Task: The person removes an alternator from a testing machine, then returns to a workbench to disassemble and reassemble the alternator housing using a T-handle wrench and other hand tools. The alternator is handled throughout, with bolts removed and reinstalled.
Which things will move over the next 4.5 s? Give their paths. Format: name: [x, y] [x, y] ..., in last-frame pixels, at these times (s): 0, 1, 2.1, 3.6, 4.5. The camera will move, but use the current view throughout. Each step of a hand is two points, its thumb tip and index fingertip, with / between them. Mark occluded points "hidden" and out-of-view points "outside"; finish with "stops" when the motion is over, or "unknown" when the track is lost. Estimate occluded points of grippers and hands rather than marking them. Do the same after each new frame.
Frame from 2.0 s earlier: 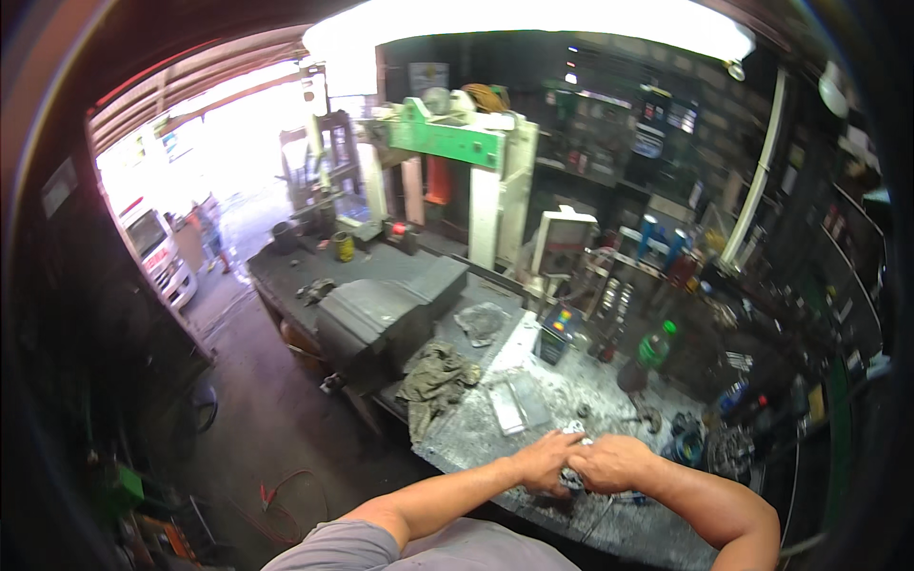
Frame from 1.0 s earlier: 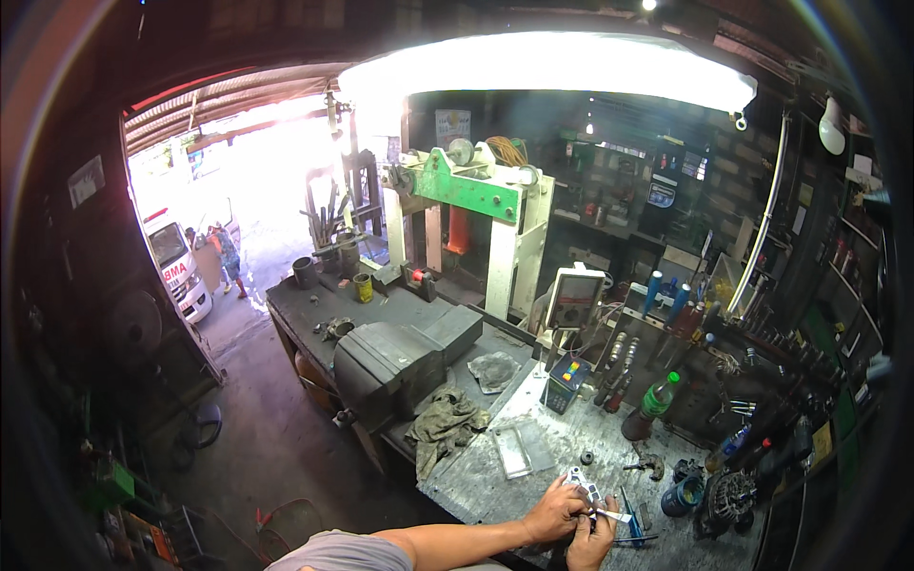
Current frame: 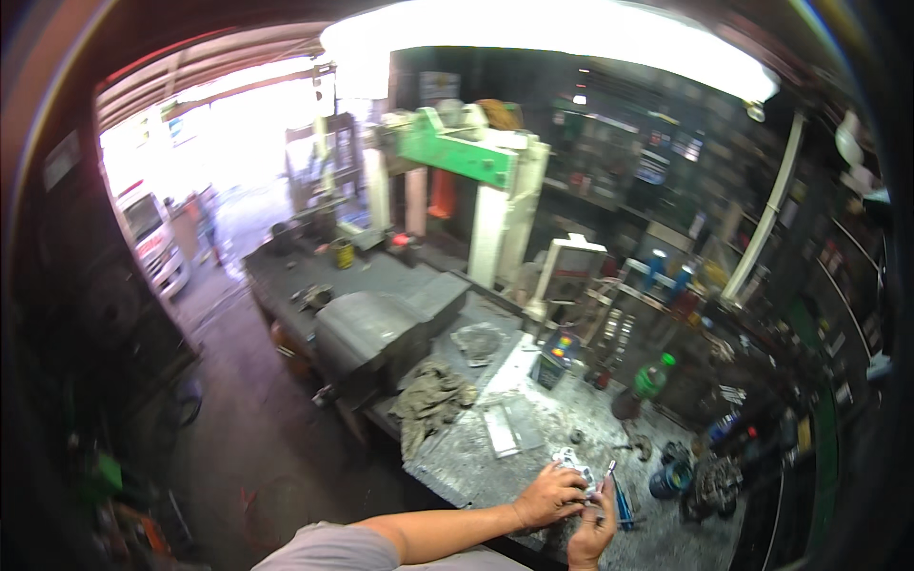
silver alternator: [574, 480] [567, 490] [564, 486] [554, 495] [568, 497]
chrome T-handle socket wrench: [603, 482] [585, 515] [557, 480] [560, 472] [586, 461]
left hand: [576, 508]/[584, 495] [568, 515]/[576, 475] [562, 517]/[588, 478] [551, 518]/[578, 484] [563, 524]/[576, 461]
right hand: [587, 503]/[590, 493] [585, 494]/[584, 490] [557, 495]/[565, 489] [552, 479]/[566, 467] [579, 473]/[585, 471]

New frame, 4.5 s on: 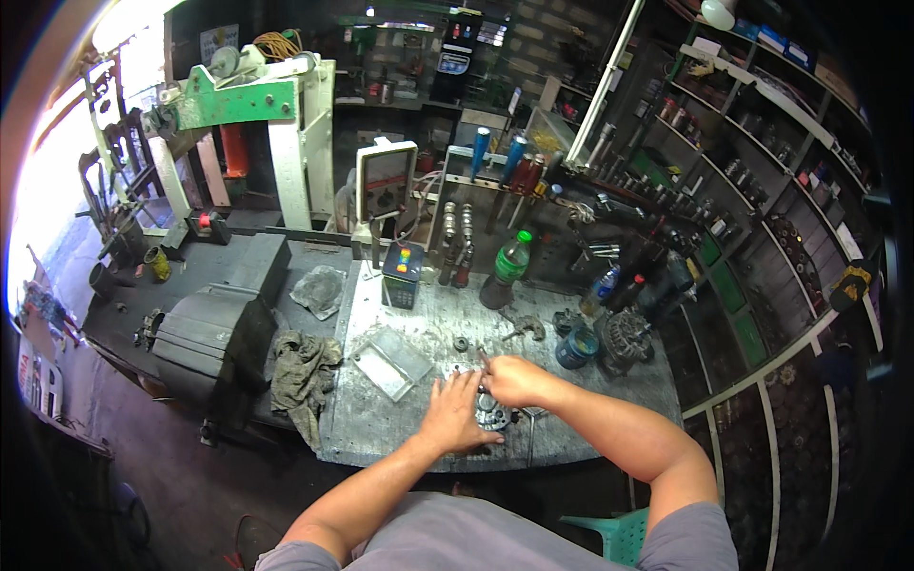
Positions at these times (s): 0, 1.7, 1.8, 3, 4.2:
chrome T-handle socket wrench: [484, 368] [482, 382] [484, 382] [499, 368] [509, 369]
left hand: [498, 436]/[474, 371] [488, 388]/[484, 380] [486, 388]/[481, 380] [483, 384]/[481, 374] [493, 379]/[488, 364]
right hand: [485, 383]/[489, 378] [492, 374]/[486, 363] [496, 384]/[489, 370] [491, 378]/[486, 364] [495, 371]/[494, 359]

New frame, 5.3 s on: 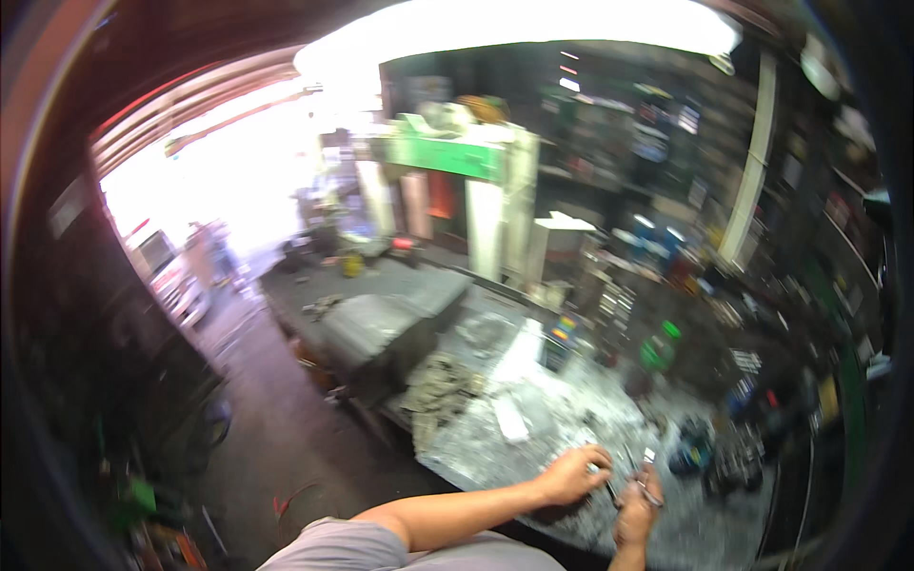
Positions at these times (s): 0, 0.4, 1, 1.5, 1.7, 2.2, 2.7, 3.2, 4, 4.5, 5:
silver alternator: [574, 495] [574, 495] [574, 495] [575, 471] [570, 470] [567, 476] [583, 459] [582, 456] [585, 456] [583, 458] [564, 464]
chrome T-handle socket wrench: [644, 480] [621, 524] [628, 459] [616, 471] [579, 464] [574, 450] [594, 449] [596, 455] [597, 455] [596, 459] [555, 460]
left hand: [606, 476]/[606, 470] [596, 513]/[599, 507] [532, 480]/[537, 465] [550, 473]/[554, 463] [552, 474]/[557, 462] [566, 473]/[575, 462] [571, 470]/[577, 457] [572, 463]/[578, 449] [573, 466]/[580, 454] [571, 465]/[575, 454] [557, 463]/[566, 455]
right hand: [628, 487]/[641, 464] [602, 517]/[612, 506] [625, 461]/[627, 455] [616, 474]/[620, 469] [587, 471]/[584, 466] [581, 474]/[584, 473] [578, 467]/[586, 457] [578, 464]/[576, 462] [578, 463]/[573, 459] [574, 467]/[572, 465] [563, 465]/[568, 449]

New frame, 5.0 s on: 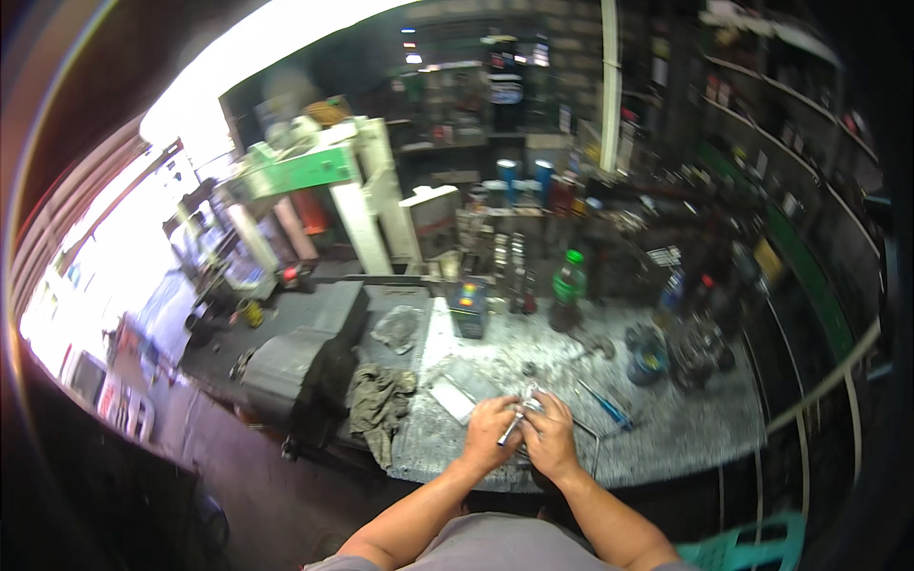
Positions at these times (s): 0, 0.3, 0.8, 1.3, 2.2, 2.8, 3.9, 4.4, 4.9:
silver alternator: [523, 424] [518, 425] [525, 421] [530, 425] [540, 424] [539, 426] [549, 414] stops
chrome T-handle socket wrench: [513, 424] [501, 424] [504, 416] [568, 399] [583, 392] [604, 426] [572, 414] [560, 424] [570, 432]
left hand: [516, 425]/[521, 414] [511, 426]/[512, 415] [508, 428]/[508, 415] [514, 425]/[509, 423] [528, 434]/[528, 417] [536, 453]/[540, 436] [552, 438]/[555, 425] [550, 440]/[556, 425] [550, 443]/[550, 432]
right hand: [523, 425]/[520, 409] [513, 426]/[513, 413] [508, 426]/[507, 414] [559, 403]/[558, 382] [582, 407]/[579, 400] [593, 424]/[593, 407] [554, 431]/[554, 428] [550, 428]/[545, 420] [552, 433]/[549, 428]

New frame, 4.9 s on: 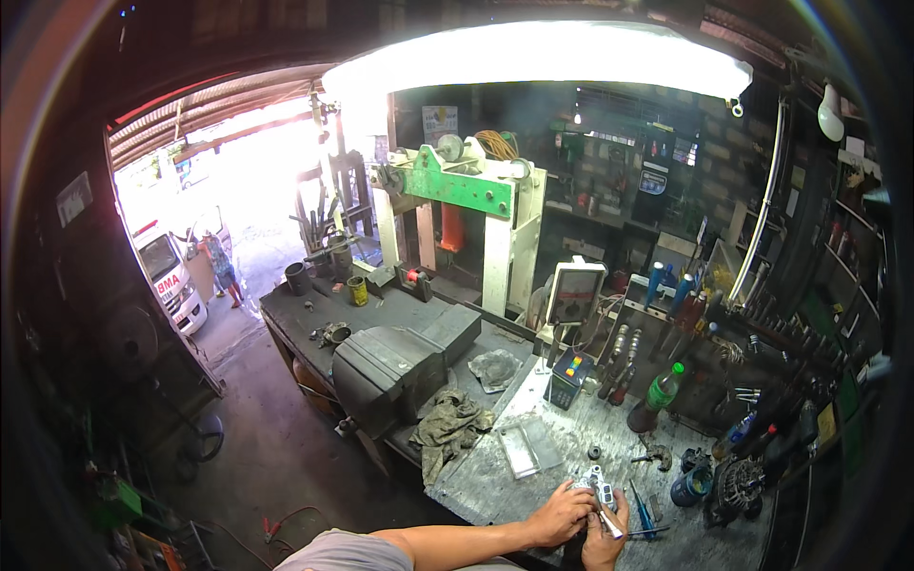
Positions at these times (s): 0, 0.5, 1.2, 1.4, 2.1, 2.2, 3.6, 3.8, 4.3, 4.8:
silver alternator: [593, 498] [593, 499] [588, 499] [588, 499] [579, 506] [578, 507] [546, 502] [546, 502] [552, 503] [561, 508]
chrome T-handle socket wrench: [607, 520] [616, 518] [607, 514] [608, 516] [605, 547] [599, 548] [664, 557] outside [674, 565] [627, 534]
small black terminal cap: hidden hidden hidden hidden hidden [582, 532] hidden [597, 499] [625, 504] [625, 504]
left hand: [583, 524]/[588, 514] [582, 522]/[594, 506] [580, 519]/[595, 504] [579, 520]/[594, 504] [576, 510]/[580, 501] [574, 510]/[578, 502] [596, 488]/[591, 481] [597, 485]/[589, 473] [592, 487]/[603, 470] [569, 507]/[566, 475]
right hand: [593, 515]/[592, 509] [592, 515]/[595, 505] [593, 510]/[595, 505] [596, 513]/[593, 507] [599, 534]/[594, 534] [585, 534]/[580, 535] [664, 549]/[667, 546] [666, 569]/[664, 568] [666, 557]/[656, 567] [623, 540]/[623, 528]

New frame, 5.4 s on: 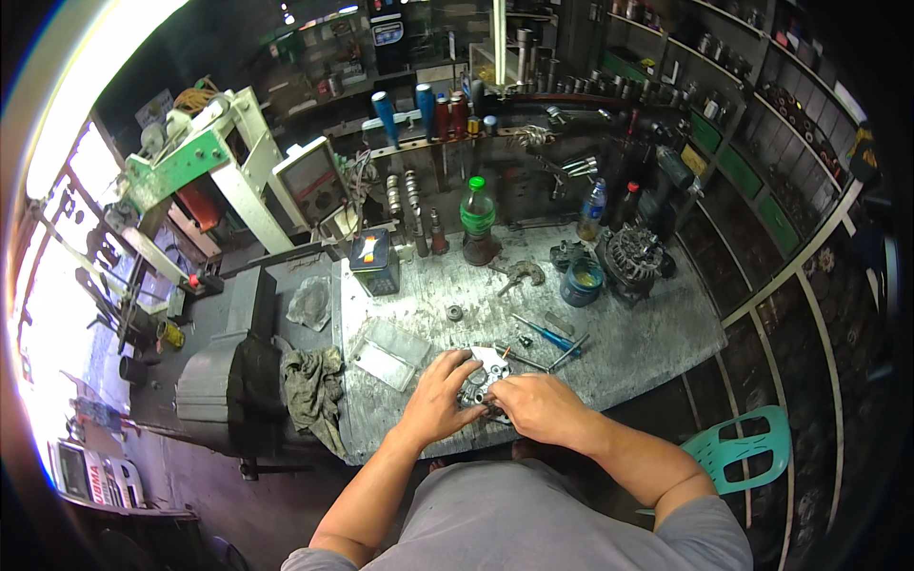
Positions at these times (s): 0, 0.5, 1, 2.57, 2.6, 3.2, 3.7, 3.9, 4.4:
silver alternator: [483, 383] [488, 380] [494, 375] [485, 369] [480, 366] stops
chrome T-handle socket wrench: [496, 398] [475, 379] [489, 376] [496, 383] [490, 379] [514, 380] [501, 374] [507, 381] [509, 367]
left hand: [483, 409]/[480, 364] [491, 402]/[479, 348] [503, 398]/[491, 355] [489, 390]/[486, 377] [489, 390]/[487, 376] [487, 390]/[488, 378] [484, 387]/[483, 370] stops
right hand: [502, 403]/[498, 397] [496, 402]/[501, 397] [493, 395]/[505, 389] [487, 390]/[482, 378] [484, 388]/[479, 378] [488, 387]/[485, 379] stops

